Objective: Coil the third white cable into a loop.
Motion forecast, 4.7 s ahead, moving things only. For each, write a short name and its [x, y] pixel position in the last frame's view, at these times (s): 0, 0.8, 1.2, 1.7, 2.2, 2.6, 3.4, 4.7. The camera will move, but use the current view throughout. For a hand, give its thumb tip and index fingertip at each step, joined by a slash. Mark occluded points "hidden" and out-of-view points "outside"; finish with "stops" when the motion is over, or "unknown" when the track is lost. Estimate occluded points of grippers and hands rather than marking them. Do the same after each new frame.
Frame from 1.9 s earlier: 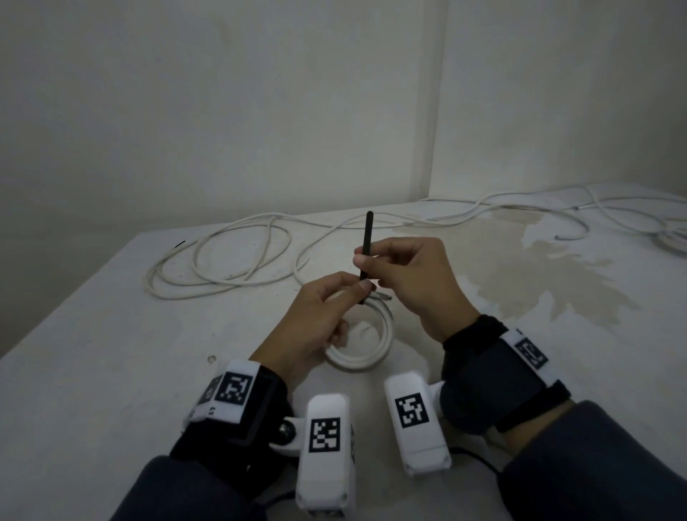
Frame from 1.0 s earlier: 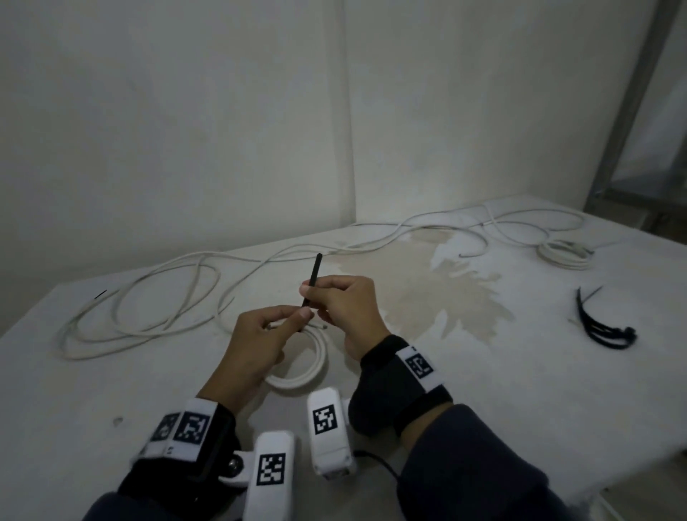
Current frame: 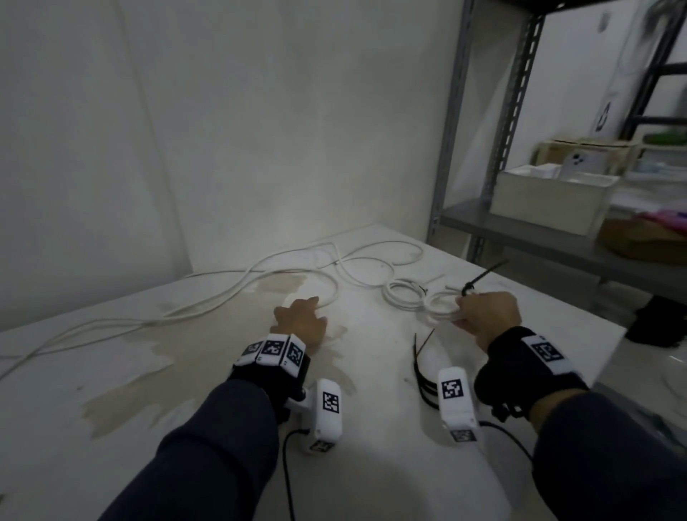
white cable: [182, 314] [186, 329] [114, 331] outside outside outside outside outside
left hand: [322, 314]/[314, 297] [254, 312]/[274, 331] outside/[95, 292] outside unknown
right hand: [456, 305]/[457, 304] [293, 301]/[274, 301] [264, 462]/[238, 490] [203, 444]/[196, 458] [136, 402]/[166, 439] [183, 385]/[201, 404] [126, 370]/[133, 403] outside

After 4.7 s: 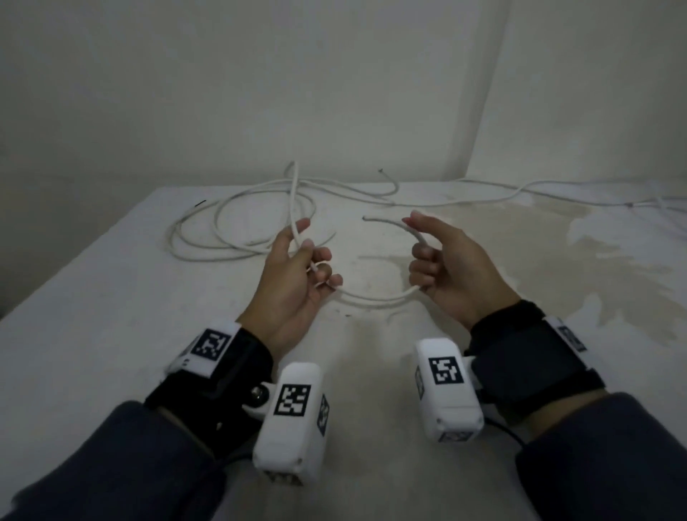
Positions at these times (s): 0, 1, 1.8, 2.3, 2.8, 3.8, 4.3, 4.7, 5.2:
white cable: [306, 258] [344, 275] [350, 257] [350, 227] [365, 249] [359, 272] [356, 266] [367, 255] [385, 233]
left hand: [308, 240]/[314, 220] [348, 269]/[361, 257] [346, 241]/[351, 254] [354, 242]/[369, 235] [330, 232]/[329, 228] [351, 231]/[370, 248] [353, 226]/[371, 244] [355, 212]/[373, 234] [355, 257]/[351, 249]
right hand: [406, 220]/[403, 225] [366, 258]/[365, 233] [353, 289]/[361, 283] [379, 222]/[366, 227] [404, 215]/[388, 225] [368, 262]/[358, 226] [364, 252]/[368, 245] [378, 221]/[384, 234] [420, 201]/[417, 205]

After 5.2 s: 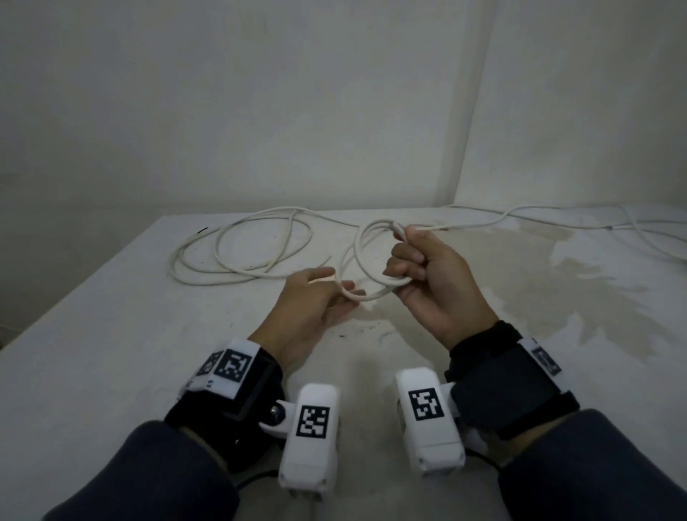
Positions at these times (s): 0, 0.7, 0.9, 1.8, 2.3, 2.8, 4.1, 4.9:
white cable: [376, 258] [371, 281] [365, 280] [347, 279] [332, 263] [326, 268] [352, 295] [358, 301]
left hand: [348, 280]/[344, 273] [344, 258]/[362, 242] [341, 258]/[361, 248] [339, 239]/[351, 251] [313, 225]/[333, 236] [305, 232]/[318, 236] [332, 249]/[336, 268] [342, 263]/[366, 260]
right hand: [407, 229]/[404, 232] [378, 250]/[388, 263] [370, 248]/[374, 245] [381, 236]/[377, 244] [365, 240]/[350, 242] [352, 248]/[332, 266] [353, 259]/[359, 249] [349, 257]/[363, 268]

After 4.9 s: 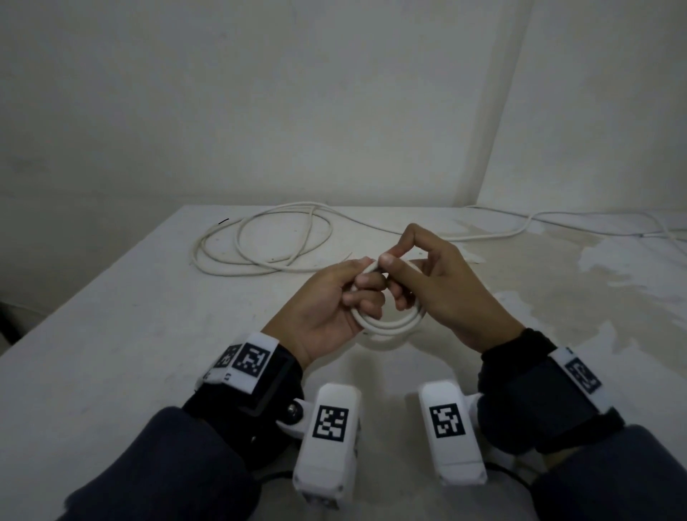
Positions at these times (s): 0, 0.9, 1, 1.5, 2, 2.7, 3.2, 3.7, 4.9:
white cable: [386, 299] [387, 246] [383, 240] [392, 224] [386, 249] [379, 282] [383, 283] [375, 275] [386, 286]
left hand: [371, 260]/[396, 258] [344, 221]/[371, 253] [342, 229]/[364, 256] [398, 291]/[403, 292] [336, 226]/[347, 218] [362, 249]/[368, 238] [363, 255]/[358, 252] [350, 245]/[346, 248] [376, 261]/[379, 250]
right hand: [380, 254]/[394, 266] [419, 211]/[397, 233] [420, 209]/[394, 229] [438, 199]/[414, 212] [422, 223]/[403, 241] [393, 244]/[379, 269] [394, 247]/[389, 213] [403, 238]/[386, 238] [399, 257]/[404, 261]

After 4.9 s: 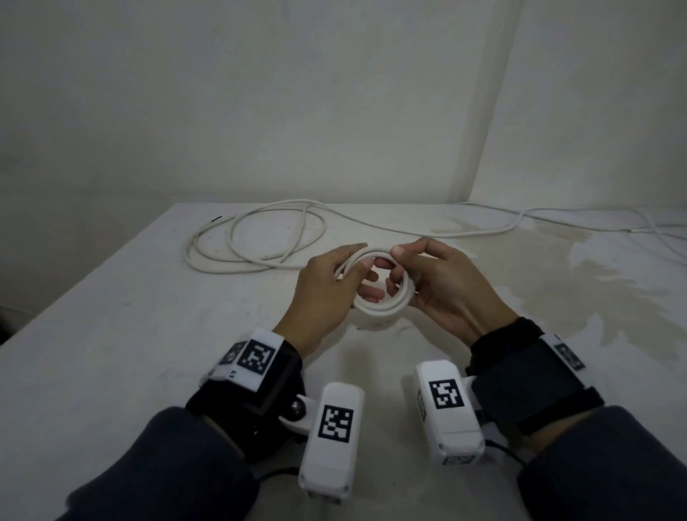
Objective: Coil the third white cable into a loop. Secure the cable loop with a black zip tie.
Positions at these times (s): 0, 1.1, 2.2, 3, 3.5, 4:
white cable: [379, 281] [367, 293] [374, 299] [390, 315] [523, 322] [525, 324]
left hand: [369, 257]/[372, 246] [362, 248]/[360, 263] [364, 260]/[362, 267] [392, 273]/[382, 284] [523, 282]/[520, 293] [521, 284]/[518, 296]
right hand: [392, 253]/[397, 257] [373, 292]/[386, 275] [378, 274]/[382, 272] [517, 292]/[515, 296] outside outside

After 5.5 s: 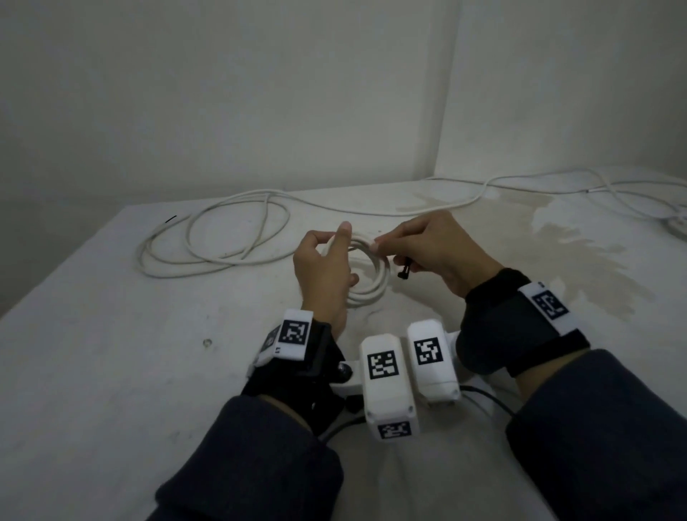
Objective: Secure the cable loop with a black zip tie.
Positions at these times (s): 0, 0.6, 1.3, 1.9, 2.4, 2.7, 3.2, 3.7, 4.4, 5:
white cable: [361, 271] [369, 266] [383, 261] [376, 267] [367, 271] [367, 277] [375, 281] [373, 284] [375, 287] [375, 289]
black zip tie: [406, 265] [381, 214] [383, 221] [369, 223] [401, 206] [391, 230] [398, 216] [408, 228] [405, 236] [406, 239]
left hand: [344, 221]/[341, 242] [346, 220]/[341, 243] [350, 226]/[362, 236] [359, 218]/[365, 231] [356, 224]/[355, 242] [357, 227]/[358, 245] [369, 234]/[366, 249] [366, 236]/[365, 253] [361, 248]/[369, 253] [367, 247]/[375, 253]
right hand: [373, 246]/[376, 247] [374, 248]/[382, 238] [387, 237]/[386, 245] [379, 240]/[375, 247] [410, 227]/[392, 214] [386, 226]/[394, 206] [375, 247]/[378, 230] [375, 236]/[369, 240] [374, 260]/[371, 253] [369, 263]/[367, 258]

